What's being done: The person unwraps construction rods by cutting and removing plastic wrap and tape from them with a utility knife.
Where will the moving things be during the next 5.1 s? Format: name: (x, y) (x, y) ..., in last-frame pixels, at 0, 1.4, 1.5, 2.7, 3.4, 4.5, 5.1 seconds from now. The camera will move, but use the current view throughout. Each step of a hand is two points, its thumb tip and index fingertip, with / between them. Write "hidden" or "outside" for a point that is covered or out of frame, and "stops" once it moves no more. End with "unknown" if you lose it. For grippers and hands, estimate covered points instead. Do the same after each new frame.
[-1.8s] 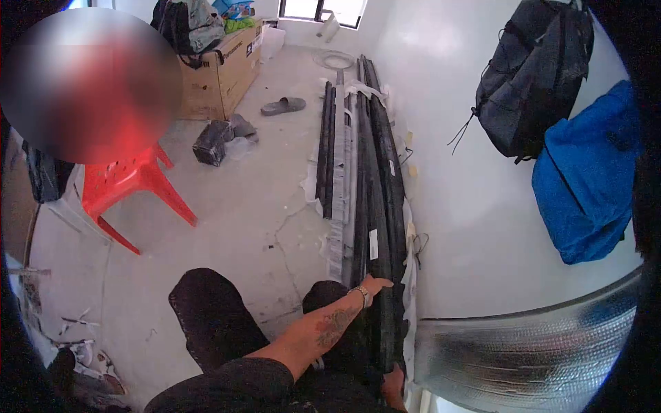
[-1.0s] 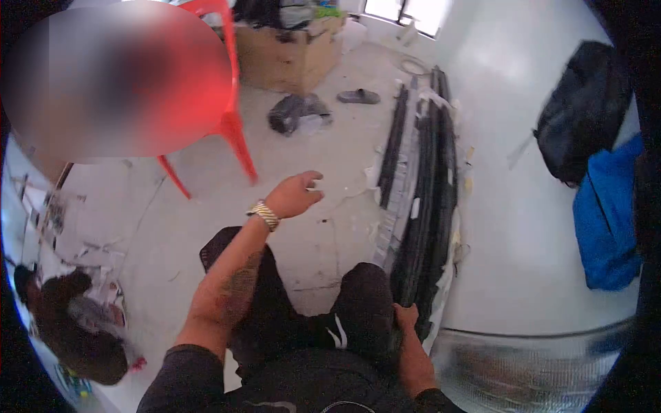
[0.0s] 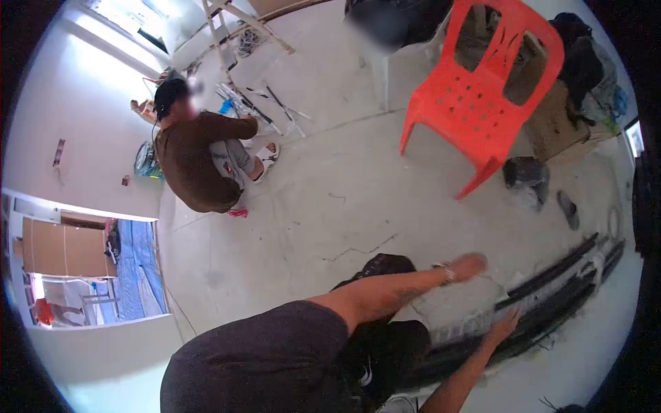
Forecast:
red plastic chair: (473, 105) (482, 90) (485, 91) (510, 63) (380, 124) (354, 122) (354, 122)
black rod with white label: hidden hidden hidden (206, 66) (206, 66) (206, 66) (212, 87)
left hand: (476, 273)/(481, 266) (227, 313)/(228, 315) (218, 290)/(221, 296) (232, 100)/(234, 101) (305, 104)/(308, 107) (246, 85)/(245, 90) (234, 111)/(228, 120)
right hand: (504, 315)/(512, 310) (417, 101)/(422, 113) (415, 88)/(419, 99) (419, 85)/(425, 90) (382, 43)/(388, 48) (255, 61)/(258, 66) (259, 47)/(259, 52)

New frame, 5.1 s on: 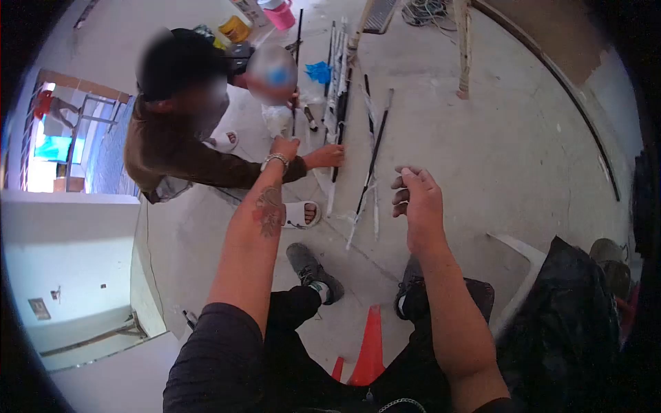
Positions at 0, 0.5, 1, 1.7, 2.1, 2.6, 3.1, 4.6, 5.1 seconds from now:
black rod with white label: (296, 67) (281, 86) (354, 198) (431, 193) (450, 201) (445, 218) (382, 225) (429, 201) (430, 199)
clear plastic wrap: hidden (285, 155) (327, 268) (372, 265) (374, 262) (376, 260) (366, 279) (363, 291) (368, 292)
left hand: (299, 139)/(283, 139) (288, 151)/(283, 154) (341, 288)/(338, 287) (363, 289)/(356, 285) (365, 281)/(365, 274) (371, 287)/(368, 283) (369, 269)/(363, 262) (359, 269)/(349, 271) (360, 272)/(354, 268)
right hand: (406, 173)/(397, 172) (398, 168)/(389, 171) (368, 179)/(352, 191) (460, 159)/(437, 158) (491, 166)/(471, 161) (502, 169)/(482, 165) (413, 174)/(390, 183) (459, 160)/(432, 160) (453, 158)/(426, 159)

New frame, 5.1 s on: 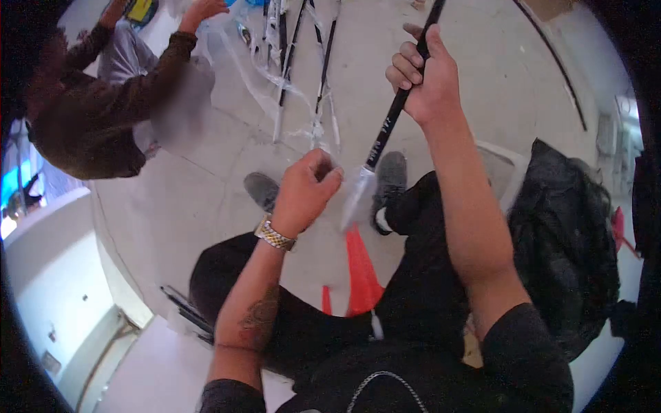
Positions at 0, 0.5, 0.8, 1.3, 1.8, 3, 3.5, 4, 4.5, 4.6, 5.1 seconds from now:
black rod with white label: (411, 77) (383, 107) (377, 111) (378, 105) (376, 73) (381, 87) (410, 78) (440, 94) (447, 87) (449, 88) (461, 80)
clear plastic wrap: (356, 194) (380, 222) (389, 228) (386, 225) (381, 219) (378, 215) (360, 189) (373, 166) (374, 175) (361, 174) (348, 164)
left hand: (339, 173)/(330, 172) (382, 207)/(382, 194) (388, 214)/(382, 203) (386, 211)/(371, 205) (379, 208)/(363, 203) (379, 208)/(364, 202) (368, 192)/(357, 185) (362, 197)/(347, 200) (333, 179)/(330, 168) (321, 172)/(321, 158) (301, 161)/(310, 163)
right hand: (437, 29)/(405, 30) (387, 47)/(361, 51) (369, 54)/(344, 61) (371, 51)/(346, 58) (378, 42)/(349, 50) (386, 41)/(355, 48) (428, 34)/(399, 31) (476, 51)/(459, 44) (473, 49)/(456, 44) (482, 44)/(465, 38) (494, 51)/(479, 42)

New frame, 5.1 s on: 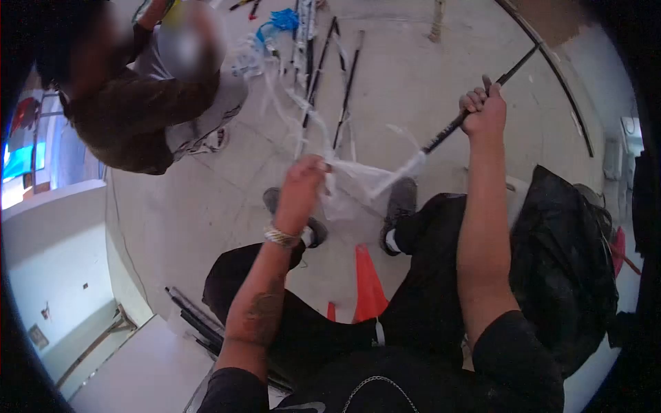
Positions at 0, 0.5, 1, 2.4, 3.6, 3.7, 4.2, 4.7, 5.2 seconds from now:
black rod with white label: (467, 112) (472, 100) (454, 108) (436, 112) (479, 97) (482, 94) (411, 98) (421, 104) (417, 123)
clear plastic wrap: (367, 181) (360, 156) (364, 179) (394, 192) (395, 162) (391, 158) (368, 187) (369, 182) (369, 177)
left hand: (327, 175)/(334, 177) (307, 159)/(315, 165) (331, 183)/(333, 171) (380, 215)/(381, 206) (384, 230)/(381, 221) (381, 222)/(372, 206) (362, 181)/(352, 181) (373, 179)/(359, 182) (378, 206)/(377, 193)
right hand: (496, 85)/(483, 77) (485, 84)/(493, 81) (475, 78)/(475, 76) (477, 73)/(460, 78) (514, 83)/(489, 83) (517, 83)/(490, 82) (437, 68)/(409, 79) (453, 73)/(429, 83) (455, 85)/(437, 93)

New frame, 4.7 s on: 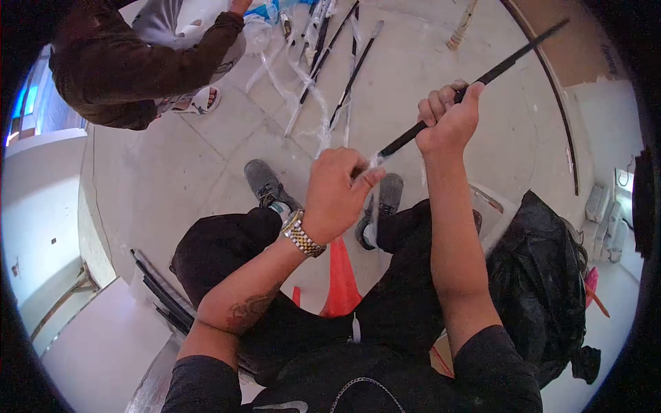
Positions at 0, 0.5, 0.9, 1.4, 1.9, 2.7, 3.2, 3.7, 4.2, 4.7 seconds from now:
black rod with white label: (446, 106) (429, 124) (439, 117) (423, 128) (419, 131) (408, 145) (412, 145) (410, 135) (405, 135) (410, 132)
clear plastic wrap: (374, 173) (372, 169) (379, 167) (393, 181) (396, 188) (424, 218) (429, 224) (404, 211) (395, 208) (375, 207)
left hand: (379, 171)/(362, 172) (377, 201)/(379, 186) (343, 163)/(350, 140) (376, 183)/(386, 178) (377, 187)/(385, 188) (403, 225)/(399, 223) (416, 233)/(411, 229) (394, 204)/(392, 192) (388, 201)/(390, 181) (322, 127)/(328, 129)
right hand: (482, 84)/(457, 88) (477, 96)/(458, 99) (481, 90)/(467, 96) (460, 84)/(449, 92) (452, 82)/(440, 83) (420, 80)/(404, 79) (414, 79)/(396, 79) (429, 74)/(402, 77) (426, 74)/(399, 85) (426, 75)/(402, 84)

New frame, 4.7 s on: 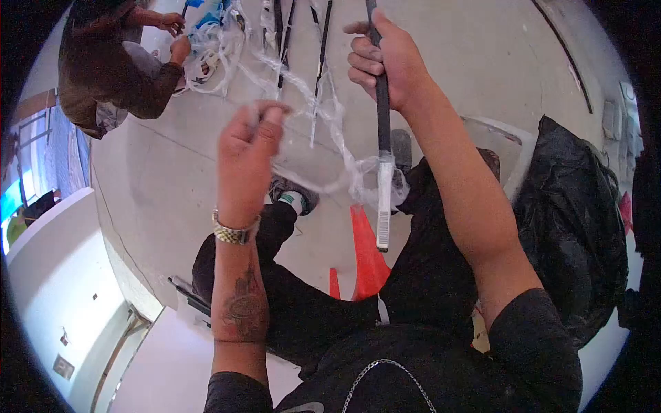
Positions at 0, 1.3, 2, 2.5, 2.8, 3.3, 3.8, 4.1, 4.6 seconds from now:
black rod with white label: (381, 83) (418, 56) (431, 62) (428, 57) (430, 57) (450, 56) (419, 70) (416, 71) (421, 54)
clear plastic wrap: (362, 181) (357, 147) (382, 112) (374, 132) (340, 103) (293, 144) (288, 140) stops
left hand: (272, 113)/(282, 111) (356, 149)/(366, 145) (356, 149)/(359, 164) (368, 174)/(379, 159) (326, 130)/(335, 117) (320, 183)/(315, 186) (365, 154)/(372, 146) (381, 178)/(379, 151) (380, 174)/(368, 159)
right hand: (376, 13)/(352, 33) (472, 18)/(438, 21) (463, 26)/(448, 33) (470, 15)/(454, 25) (453, 7)/(441, 17) (491, 7)/(475, 16) (438, 2)/(431, 16) (428, 2)/(422, 16) (431, 5)/(423, 30)

